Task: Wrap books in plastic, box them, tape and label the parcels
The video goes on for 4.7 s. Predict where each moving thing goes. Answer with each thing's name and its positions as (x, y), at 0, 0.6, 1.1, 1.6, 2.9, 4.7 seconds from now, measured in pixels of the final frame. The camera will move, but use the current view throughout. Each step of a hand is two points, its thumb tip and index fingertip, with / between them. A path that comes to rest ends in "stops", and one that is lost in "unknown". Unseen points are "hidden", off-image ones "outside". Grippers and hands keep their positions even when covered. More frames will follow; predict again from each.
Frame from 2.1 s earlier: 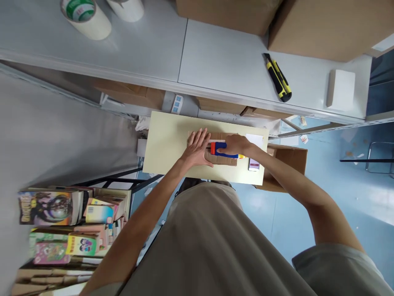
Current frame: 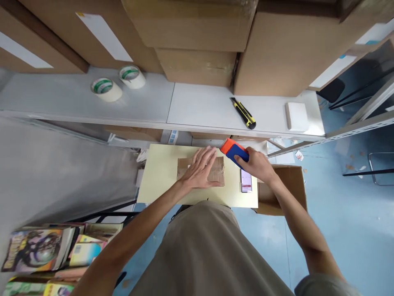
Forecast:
orange and blue tape dispenser: (235, 153) (205, 104) stops
white adhesive shipping label: (242, 161) (242, 161) (242, 161) (242, 161) (242, 161) (250, 157)
left hand: (220, 185)/(217, 152) (206, 146)/(197, 124) (181, 176)/(182, 176) (183, 171)/(184, 176) (179, 171)/(180, 166) (247, 157)/(242, 160)
right hand: (236, 157)/(243, 157) (208, 115)/(209, 100) (218, 174)/(226, 167) (222, 169)/(220, 169) (235, 181)/(235, 180) unknown

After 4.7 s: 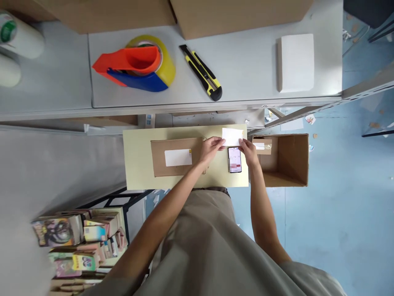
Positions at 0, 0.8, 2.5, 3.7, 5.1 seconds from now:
white adhesive shipping label: (232, 136) (169, 171) (62, 195) (144, 186) (179, 159)
left hand: (226, 139)/(223, 141) (156, 191)/(160, 189) (93, 164)/(95, 162) (130, 188)/(137, 188) (166, 159)/(167, 161)

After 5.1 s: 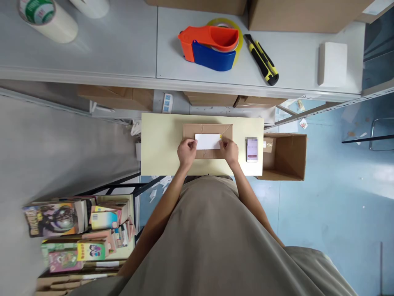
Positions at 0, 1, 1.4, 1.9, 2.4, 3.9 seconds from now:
small brown cardboard parcel: (207, 141) (207, 141) (207, 141) (207, 141) (209, 141) (212, 162)
white adhesive shipping label: (208, 141) (206, 142) (206, 142) (204, 142) (208, 143) (215, 151)
left hand: (195, 140)/(196, 143) (196, 141)/(197, 143) (195, 141)/(197, 144) (196, 144)/(197, 145) (195, 149)/(195, 144) (191, 167)/(189, 161)
right hand: (221, 142)/(220, 145) (211, 139)/(211, 140) (202, 136)/(202, 138) (199, 137)/(204, 143) (214, 147)/(216, 149) (236, 177)/(233, 178)

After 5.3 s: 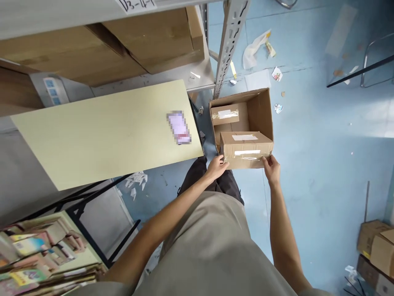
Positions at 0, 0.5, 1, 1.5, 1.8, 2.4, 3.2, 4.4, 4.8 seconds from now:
small brown cardboard parcel: (246, 150) (240, 143) (231, 137) (234, 130) stops
white adhesive shipping label: (244, 137) (238, 132) (230, 126) hidden hidden hidden hidden hidden hidden
stack of white labels: outside outside outside outside outside outside (162, 32) (165, 99) (168, 98)
right hand: (263, 157)/(266, 163) (255, 146)/(257, 146) (245, 140)/(246, 139) (242, 146)/(240, 144) (228, 138)/(226, 134) outside (152, 64)/(167, 20) unknown

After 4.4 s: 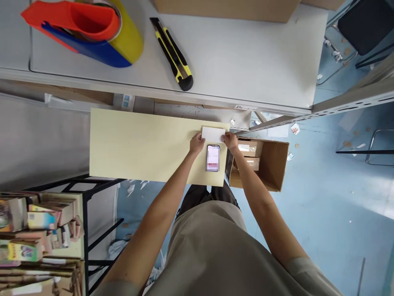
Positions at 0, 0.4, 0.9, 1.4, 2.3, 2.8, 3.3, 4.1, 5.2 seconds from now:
left hand: (205, 139)/(206, 135) (205, 138)/(205, 134) (206, 137)/(207, 134) (205, 135)/(205, 133) (209, 136)/(212, 138) (199, 152)/(203, 151) (139, 194)/(145, 191) outside (0, 230)/(4, 232)

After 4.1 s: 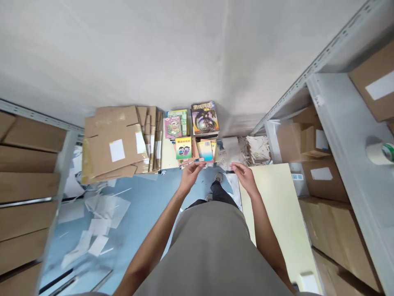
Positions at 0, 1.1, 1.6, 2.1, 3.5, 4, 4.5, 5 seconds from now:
book with dark fantasy cover: (204, 118) (203, 119) (206, 118) (244, 137) (310, 225) (311, 234) (314, 235) (315, 226)
left hand: (204, 164)/(205, 166) (202, 131)/(198, 131) (201, 120)/(202, 125) (222, 136)/(225, 142) (309, 231)/(297, 228) (318, 232)/(306, 218) (324, 231)/(309, 223) (305, 243)/(306, 233)
right hand: (233, 166)/(230, 165) (215, 130)/(214, 128) (219, 123)/(219, 123) (245, 151)/(246, 152) (313, 235)/(310, 227) (334, 258)/(324, 245) (337, 260)/(323, 241) (321, 232)/(310, 226)

